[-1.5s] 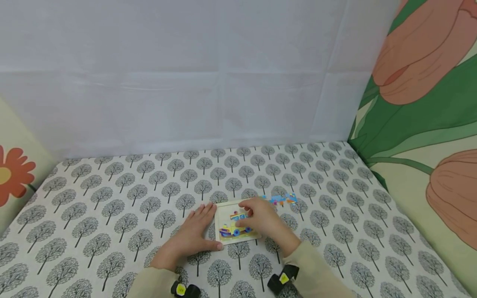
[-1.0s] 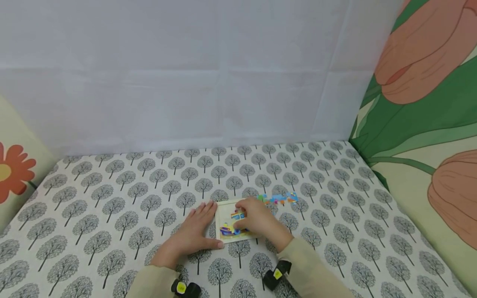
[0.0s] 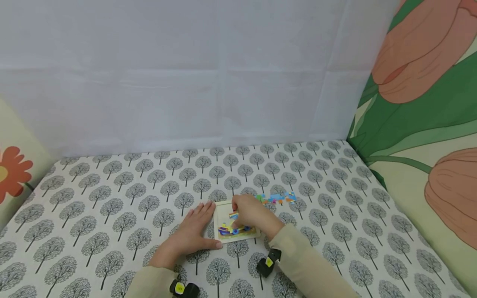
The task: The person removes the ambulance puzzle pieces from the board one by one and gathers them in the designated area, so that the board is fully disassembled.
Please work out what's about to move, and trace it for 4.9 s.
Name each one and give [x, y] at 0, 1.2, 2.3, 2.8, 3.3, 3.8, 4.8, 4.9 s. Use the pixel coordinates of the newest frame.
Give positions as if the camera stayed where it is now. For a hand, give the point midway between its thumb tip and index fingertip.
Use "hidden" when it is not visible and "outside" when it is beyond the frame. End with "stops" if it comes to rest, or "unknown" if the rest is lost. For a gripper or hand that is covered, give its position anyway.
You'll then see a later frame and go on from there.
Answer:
puzzle piece with blue window and yellow tab: [234, 217] [236, 217] [260, 210] [274, 211] [279, 213] [280, 214] [279, 216] hidden
right hand: [218, 218] [219, 214] [244, 202] [258, 203] [262, 206] [262, 206] [252, 197] [249, 198]

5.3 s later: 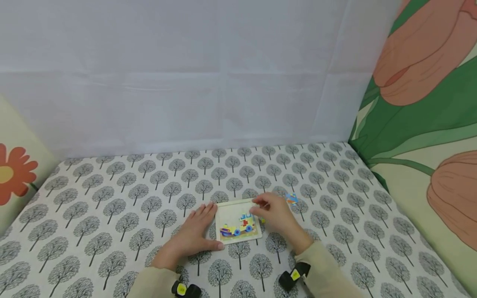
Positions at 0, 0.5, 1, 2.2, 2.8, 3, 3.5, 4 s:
puzzle piece with blue windows and red mark: [247, 219] [247, 219] [246, 218] [245, 218] [247, 218] [247, 219] [247, 215] [257, 212]
right hand: [236, 205] [228, 214] [227, 218] [229, 217] [228, 219] [228, 219] [228, 211] [240, 207]

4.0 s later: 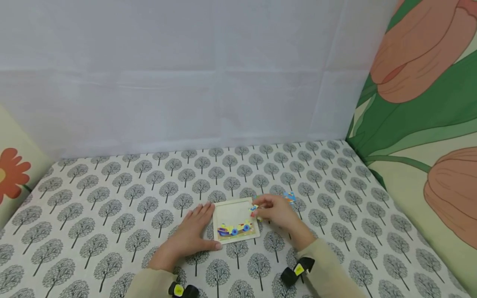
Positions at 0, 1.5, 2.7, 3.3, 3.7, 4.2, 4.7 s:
puzzle piece with blue windows and red mark: [255, 211] [295, 210] stops
right hand: [237, 207] [278, 206] [274, 195] [248, 201] [231, 208] [211, 223] [208, 230]

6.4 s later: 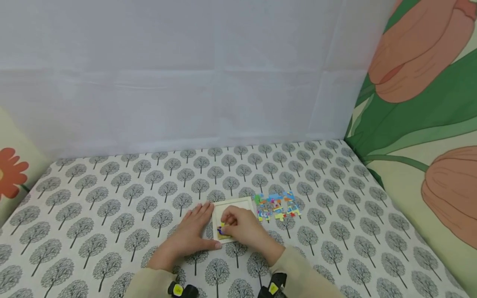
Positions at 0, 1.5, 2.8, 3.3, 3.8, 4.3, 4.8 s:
corner puzzle piece with purple and yellow pattern: [223, 230] [266, 230] stops
right hand: [208, 226] [250, 223] [229, 212] [218, 225] [217, 230] stops

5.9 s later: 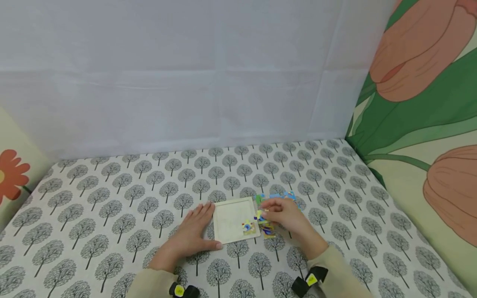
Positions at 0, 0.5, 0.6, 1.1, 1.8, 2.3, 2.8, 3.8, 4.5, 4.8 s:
yellow edge puzzle piece with blue wheel: [262, 218] [279, 223] [281, 225] [283, 226] stops
right hand: [246, 210] [263, 216] [264, 219] [267, 223] [260, 211] [243, 213] [232, 223] [233, 226] [234, 219] [237, 215]

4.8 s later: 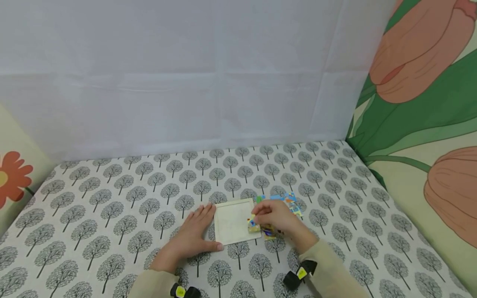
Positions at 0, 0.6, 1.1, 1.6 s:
yellow corner puzzle piece with blue wheel: [254, 224] [277, 222] [295, 223] [304, 226]
right hand: [238, 216] [258, 213] [277, 213] [284, 216]

